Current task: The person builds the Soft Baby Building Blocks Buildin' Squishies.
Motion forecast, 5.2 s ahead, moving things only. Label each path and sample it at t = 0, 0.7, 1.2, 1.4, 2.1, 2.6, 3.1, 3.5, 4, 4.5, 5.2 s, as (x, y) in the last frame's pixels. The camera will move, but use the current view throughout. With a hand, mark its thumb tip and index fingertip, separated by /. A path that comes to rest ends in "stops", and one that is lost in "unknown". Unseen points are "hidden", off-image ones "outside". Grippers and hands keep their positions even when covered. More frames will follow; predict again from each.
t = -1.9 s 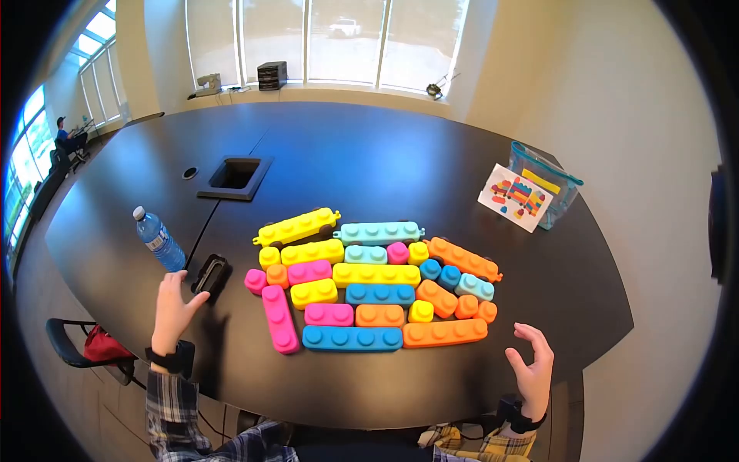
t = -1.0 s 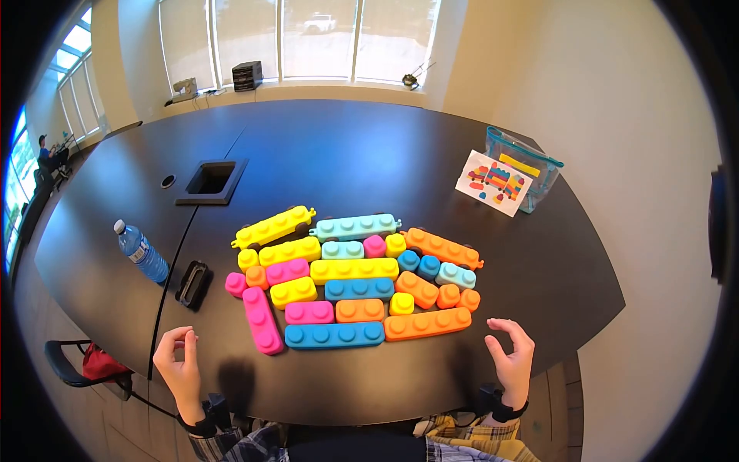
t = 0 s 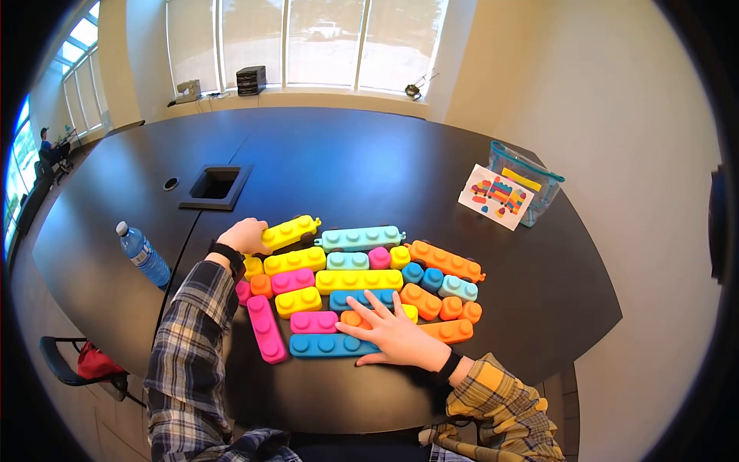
yellow wheeled train base: (286, 233) (299, 266) (369, 366) (364, 368) (360, 357) (357, 353) (354, 355) (353, 354) (358, 355) stops
pink one-stud block: (244, 291) (244, 291) (244, 291) (244, 291) (244, 291) (244, 291) (244, 291) (244, 291) (238, 293) (316, 346) (324, 351)
left hand: (268, 249)/(265, 229) (273, 294)/(268, 259) (341, 382)/(340, 357) (339, 382)/(338, 358) (337, 372)/(338, 348) (336, 366)/(332, 339) (320, 373)/(321, 345) (273, 325)/(271, 306) (234, 296)/(234, 281) (313, 359)/(317, 334) (321, 356)/(324, 339)
right hand: (357, 359)/(337, 321) (354, 347)/(337, 311) (423, 358)/(423, 341) (407, 375)/(406, 347) (400, 359)/(399, 342) (398, 356)/(399, 340) (397, 358)/(393, 342) (399, 358)/(396, 342) stops

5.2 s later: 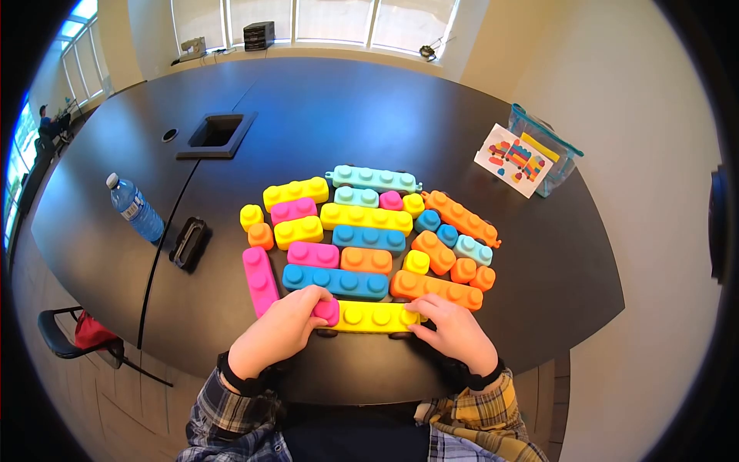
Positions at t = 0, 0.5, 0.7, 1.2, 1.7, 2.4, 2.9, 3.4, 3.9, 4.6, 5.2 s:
yellow wheeled train base: (369, 316) (366, 317) (365, 318) (366, 317) (368, 322) (368, 330) (364, 330) (366, 332) (364, 330) stops
pink three-stud block: (261, 280) (261, 280) (261, 280) (259, 287) (359, 295) (384, 313) (378, 314) stops
left hand: (323, 316)/(328, 297) (316, 315)/(319, 292) (250, 272)/(257, 250) (237, 261)/(243, 244) (319, 276)/(301, 250) (322, 321)/(329, 296) (321, 320)/(328, 300) (320, 318)/(325, 299) (317, 317)/(322, 299) (249, 232)/(252, 213) (254, 229)/(259, 201)
right hand: (411, 326)/(410, 306) (414, 326)/(410, 306) (414, 326)/(411, 306) (420, 325)/(421, 302) (389, 312)/(396, 256) (404, 328)/(403, 293) (391, 327)/(391, 299) (399, 327)/(398, 299) (406, 323)/(408, 297) stops

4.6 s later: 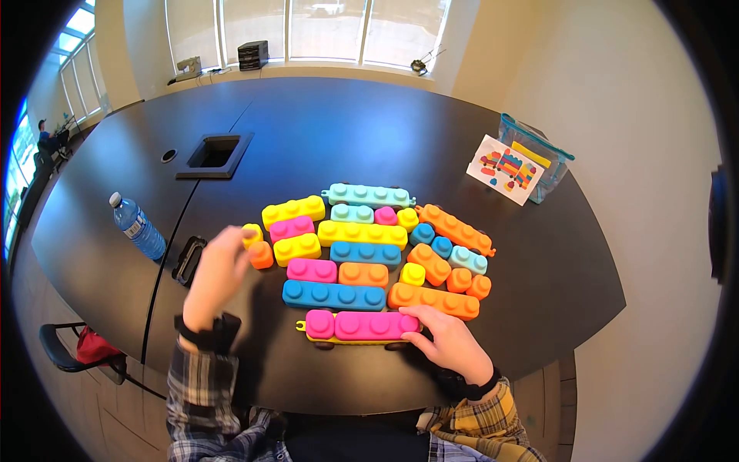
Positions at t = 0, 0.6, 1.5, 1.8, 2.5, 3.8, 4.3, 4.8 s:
pink three-stud block: (376, 326) (374, 326) (373, 326) (373, 326) (370, 327) hidden hidden (357, 339)
yellow one-stud block: (253, 234) (254, 234) (339, 322) (338, 322) (334, 322) hidden hidden (335, 321)
light blue two-stud block: (469, 261) (469, 261) (469, 261) (469, 261) (469, 261) (474, 248) (384, 321) (381, 323)
left hand: (249, 249)/(252, 231) (254, 247)/(258, 220) (333, 339)/(349, 307) (336, 340)/(347, 307) (337, 338)/(338, 306) unknown
right hand: (402, 334)/(404, 308) (401, 334)/(401, 309) (393, 335)/(393, 310) (391, 335)/(391, 311) (387, 336)/(388, 311) (486, 255)/(491, 248) (400, 326)/(402, 304) (387, 333)/(383, 308)

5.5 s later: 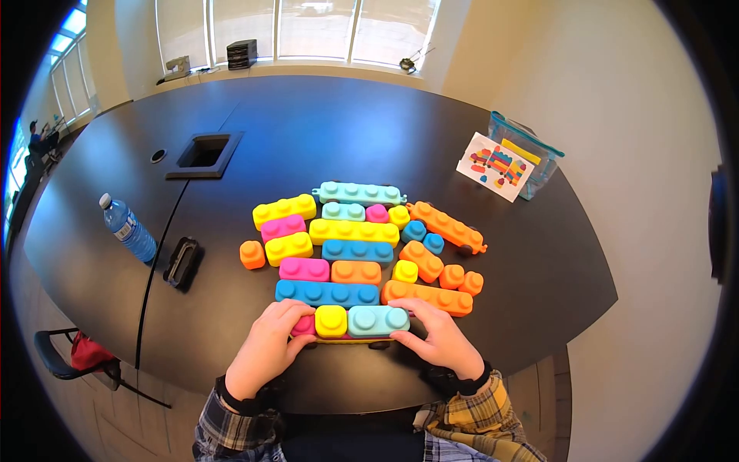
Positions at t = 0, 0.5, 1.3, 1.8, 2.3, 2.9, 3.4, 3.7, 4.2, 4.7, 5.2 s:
yellow one-stud block: (330, 320) (330, 320) (329, 321) (322, 321) (324, 321) (328, 321) (327, 321) (328, 320) (328, 320) (324, 324) (313, 325)
light blue two-stud block: (378, 320) (378, 320) (377, 320) (382, 319) (387, 320) (387, 321) (386, 321) (387, 321) (375, 334) (371, 338) (365, 335)
orange one-stud block: (252, 254) (252, 254) (251, 254) (346, 314) (364, 317) (361, 317) (361, 317) (361, 318) (362, 317) (359, 319) (350, 316)
orange one-stud block: (471, 283) (471, 283) (471, 283) (471, 283) (471, 283) (471, 283) (475, 281) (435, 299) (396, 316) (393, 317) (390, 310)
left hand: (313, 337)/(311, 312) (311, 337)/(310, 312) (255, 266)/(252, 237) (345, 330)/(351, 289) (363, 333)/(370, 298) (330, 340)/(329, 300) (328, 338)/(325, 302) (329, 339)/(326, 303) (329, 337)/(326, 302) (311, 344)/(314, 310) (310, 342)/(306, 309)
right hand: (391, 334)/(391, 302) (390, 333)/(390, 302) (388, 333)/(391, 302) (388, 333)/(389, 302) (387, 334)/(387, 301) (454, 290)/(462, 264) (476, 283)/(483, 268) (440, 305)/(441, 279) (395, 326)/(389, 298) (388, 341)/(388, 305) (382, 335)/(380, 298)

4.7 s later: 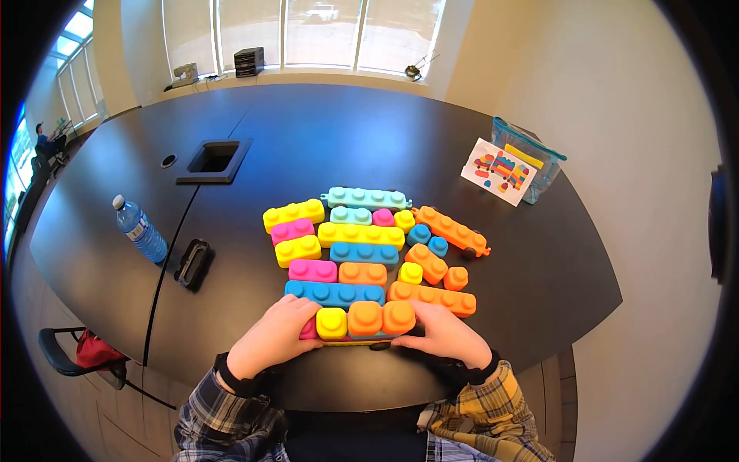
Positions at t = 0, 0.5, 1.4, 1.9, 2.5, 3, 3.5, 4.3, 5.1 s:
yellow wheeled train base: (354, 343) (348, 340) (263, 198) (285, 225) (290, 223) stops
pink one-stud block: (308, 329) hidden hidden hidden hidden (252, 215) stops
pink three-stud block: hidden hidden (257, 195) (283, 221) (286, 220) (291, 210) stops
yellow one-stud block: (331, 322) (320, 322) (228, 191) (259, 209) (261, 213) (267, 200) stops
light blue two-stud block: (376, 336) (371, 333) (262, 177) (293, 206) (294, 207) (297, 197) stops
orange one-stud block: (365, 318) (356, 314) (242, 165) (278, 188) (278, 193) (284, 182) stops
orange one-stud block: (398, 316) (394, 309) (264, 150) (301, 181) (301, 184) (304, 175) stops
light blue wheeled train base: (367, 199) (367, 199) (367, 199) (367, 199) (362, 200) (374, 250) (373, 350) (379, 332) (379, 332)
yellow three-stud block: (293, 214) (293, 214) (288, 223) (292, 234) (298, 229) stops
left hand: (318, 342)/(322, 310) (317, 340)/(314, 308) (243, 216)/(231, 188) (264, 234)/(252, 211) (263, 235)/(254, 206) (309, 296)/(302, 248) (360, 376)/(357, 341) (346, 355)/(347, 326) (344, 351)/(346, 324)
right hand: (393, 339)/(393, 304) (387, 332)/(385, 297) (298, 228)/(292, 213) (313, 229)/(306, 220) (371, 206)/(364, 188) (399, 268)/(383, 233) (393, 361)/(377, 334) (415, 332)/(421, 316) (419, 332)/(422, 315)

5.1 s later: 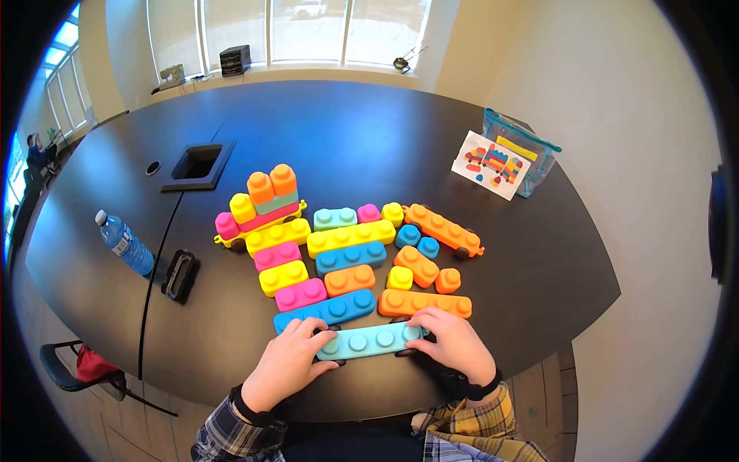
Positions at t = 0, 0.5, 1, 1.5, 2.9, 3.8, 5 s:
light blue wheeled train base: (368, 341) (371, 340) (370, 342) (319, 343) (373, 356) (369, 357) (308, 349)
orange four-stud block: (425, 304) (422, 305) (423, 308) (381, 339) (372, 340) stops
dark blue one-stud block: (427, 247) (427, 247) (427, 247) (427, 247) (427, 247) (427, 247) (332, 344)
left hand: (333, 362)/(333, 335) (332, 354)/(330, 336) (332, 354)/(330, 335) (331, 356)/(323, 315) (327, 354)/(328, 331) (318, 332)/(317, 302) (329, 358)/(322, 329)
right hand: (410, 340)/(413, 322) (446, 310)/(450, 293) (454, 313)/(462, 301) (425, 332)/(427, 312) (411, 345)/(412, 319) (411, 341)/(414, 315) (341, 354)/(333, 324)

